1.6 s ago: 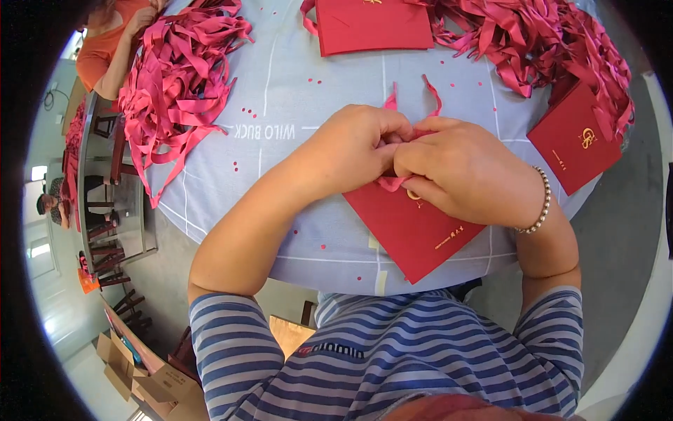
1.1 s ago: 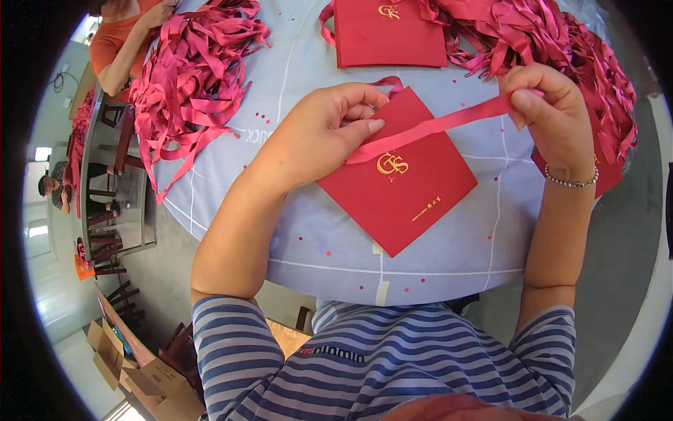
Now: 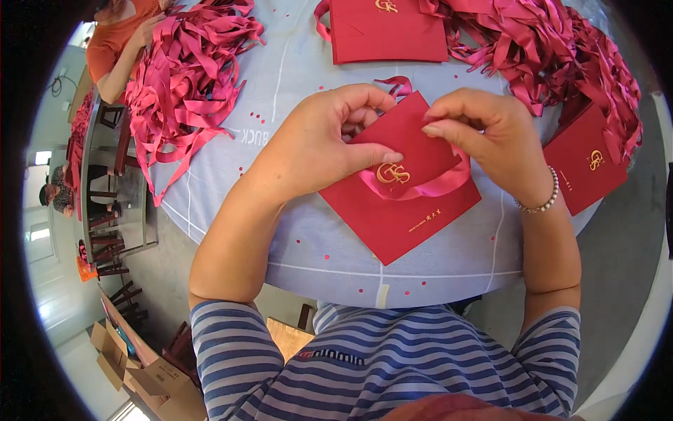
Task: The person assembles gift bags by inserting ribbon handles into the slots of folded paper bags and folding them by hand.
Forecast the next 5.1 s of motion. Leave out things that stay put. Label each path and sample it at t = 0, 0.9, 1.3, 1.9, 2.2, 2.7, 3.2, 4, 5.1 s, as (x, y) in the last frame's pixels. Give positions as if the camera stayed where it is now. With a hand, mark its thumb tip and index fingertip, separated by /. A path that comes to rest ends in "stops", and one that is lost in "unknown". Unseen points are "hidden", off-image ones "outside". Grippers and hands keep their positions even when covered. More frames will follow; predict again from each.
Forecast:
red paper gift bag with gold logo: (402, 184) (400, 190) (399, 199) (399, 198) (396, 216) (401, 233) (411, 221) (423, 237) (583, 165)
pink satin ribbon handle: (426, 191) (418, 189) (402, 201) (419, 217) (419, 238) (427, 258) (434, 209) (405, 212) hidden
left hand: (391, 162)/(398, 115) (388, 155)/(396, 117) (382, 155)/(396, 123) (392, 160)/(396, 130) (398, 179)/(410, 152) (394, 183)/(403, 179) (376, 137)/(373, 132) (395, 176)/(391, 171) (377, 120)/(377, 107)
right hand: (434, 130)/(433, 119) (419, 135)/(421, 132) (413, 143)/(408, 138) (424, 131)/(428, 119) (431, 157)/(426, 132) (433, 185)/(437, 166) (452, 173)/(458, 157) (450, 189)/(454, 176) (558, 139)/(566, 119)

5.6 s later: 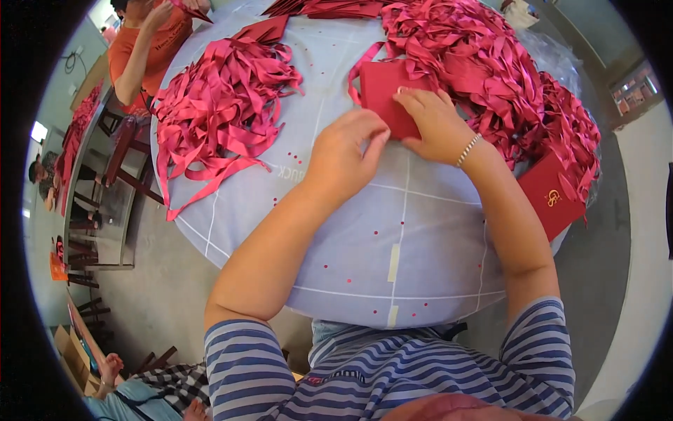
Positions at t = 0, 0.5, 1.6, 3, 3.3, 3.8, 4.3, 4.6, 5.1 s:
red paper gift bag with folded base: (394, 97) (405, 216) (408, 225) (418, 214) (414, 219) (421, 221) (418, 228) (423, 220) (421, 225)
pink satin ribbon handle: hidden hidden (464, 133) (462, 151) (461, 152) (466, 151) (456, 157) (465, 155) (459, 155)
left hand: (383, 139)/(382, 128) (394, 185)/(390, 151) (399, 203)/(391, 177) (395, 195)/(402, 166) (398, 203)/(400, 175) (404, 205)/(398, 183) (406, 204)/(393, 186) (414, 192)/(403, 175) (416, 198)/(403, 180)
right hand: (409, 138)/(397, 96) (421, 220)/(413, 193) (456, 163)/(461, 161) (430, 176)/(434, 169) (433, 180)/(434, 174) (442, 170)/(439, 166) (422, 182)/(421, 182) (427, 182)/(422, 181) (423, 185)/(421, 188)

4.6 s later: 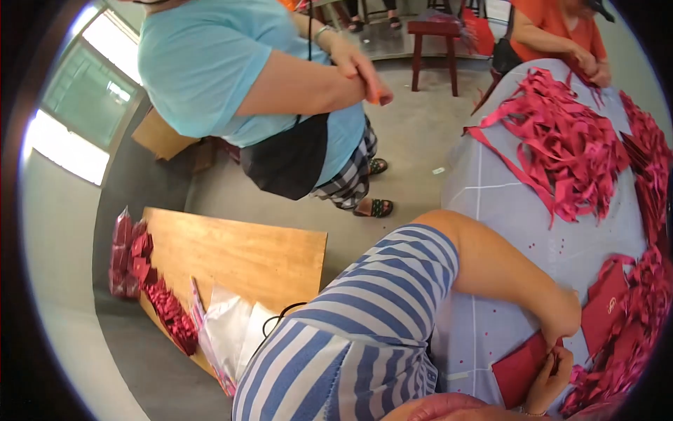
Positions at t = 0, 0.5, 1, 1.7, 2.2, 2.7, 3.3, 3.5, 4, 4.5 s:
red paper gift bag with folded base: (523, 366) (519, 367) (522, 363) (539, 353) (535, 358) (538, 355) (532, 356) stops
left hand: (542, 350)/(550, 334) (536, 352)/(546, 335) (544, 345)/(548, 335) (549, 325)/(558, 317) (547, 326)/(554, 325) (549, 328)/(558, 327) (549, 328)/(554, 330) (549, 328)/(553, 329) (550, 327)/(549, 328) (550, 338)/(555, 336)

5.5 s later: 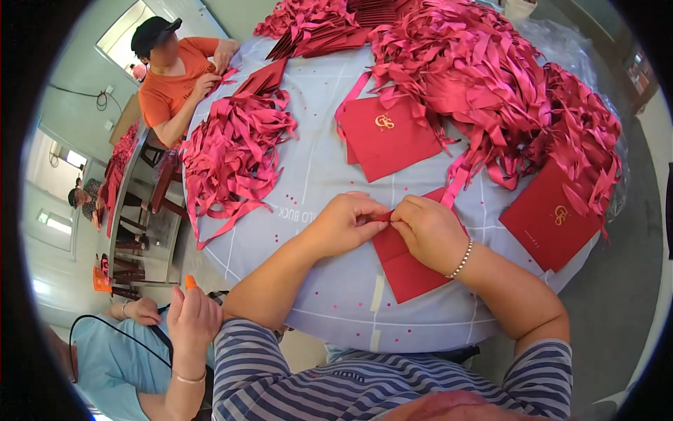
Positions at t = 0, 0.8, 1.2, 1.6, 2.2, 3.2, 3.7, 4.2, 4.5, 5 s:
red paper gift bag with folded base: (415, 250) (409, 247) (405, 249) (404, 245) (413, 251) (426, 231) (429, 234) (421, 238) (419, 234) (416, 258)
pink satin ribbon handle: (451, 193) (448, 192) (439, 192) (442, 192) (451, 190) (440, 200) (444, 201) (414, 203) (419, 198) (432, 194)
left hand: (382, 227)/(386, 221) (375, 223)/(378, 215) (370, 224)/(371, 217) (371, 220)/(375, 214) (393, 215)/(391, 207) (392, 212)/(390, 204) (395, 214)/(394, 206) (405, 219)/(402, 209) (400, 212)/(398, 201) (403, 210)/(403, 197)
right hand: (396, 224)/(400, 222) (393, 227)/(390, 218) (387, 229)/(381, 217) (389, 229)/(382, 216) (399, 241)/(385, 220) unknown

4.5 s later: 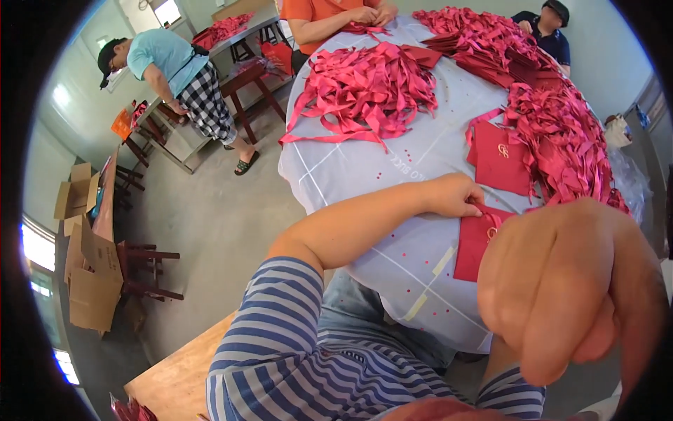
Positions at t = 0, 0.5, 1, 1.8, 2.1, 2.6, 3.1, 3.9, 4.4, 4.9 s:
red paper gift bag with folded base: (478, 244) (474, 258) (475, 265) (489, 242) stops
pink satin ribbon handle: (494, 217) (508, 218) (523, 220) (509, 228) stops
left hand: (477, 218)/(477, 210) (488, 215)/(491, 207) (479, 218)/(480, 214) (471, 215)/(473, 210) (469, 217)/(471, 211) stops
right hand: (553, 257)/(531, 210) (454, 154)/(411, 74) (431, 219)/(409, 213) (407, 250)/(401, 241) (403, 251)/(399, 244) stops

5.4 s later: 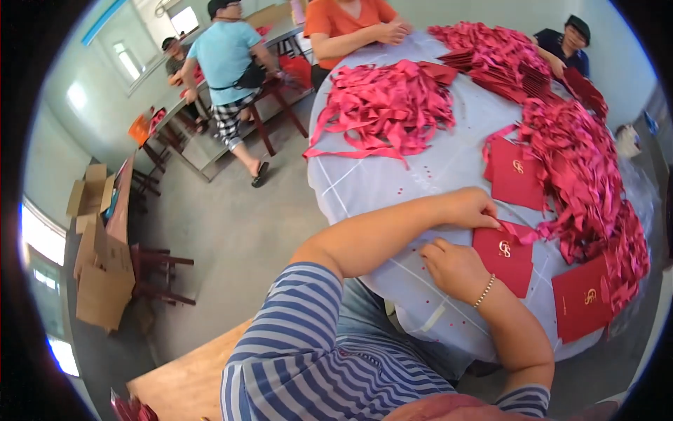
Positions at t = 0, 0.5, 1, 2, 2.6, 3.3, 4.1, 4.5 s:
red paper gift bag with folded base: (505, 257) (480, 264) (489, 267) (484, 290) (488, 282) (485, 276) (474, 262) (477, 261)
pink satin ribbon handle: (528, 237) (536, 229) (501, 242) (502, 268) (506, 265) (501, 259) (480, 222) (482, 221)
left hand: (495, 229)/(488, 222) (487, 227)/(487, 222) (482, 234)/(487, 228) (486, 256)/(492, 250) (486, 250)/(494, 245) (486, 243)/(495, 238) (470, 226)/(470, 219) (472, 226)/(474, 222)
right hand: (426, 265)/(424, 257) (472, 220)/(470, 217) (499, 226)/(498, 233) (487, 243)/(488, 247) (494, 236)/(494, 246) (487, 228)/(483, 235) (485, 228)/(489, 217) (482, 231)/(483, 218)

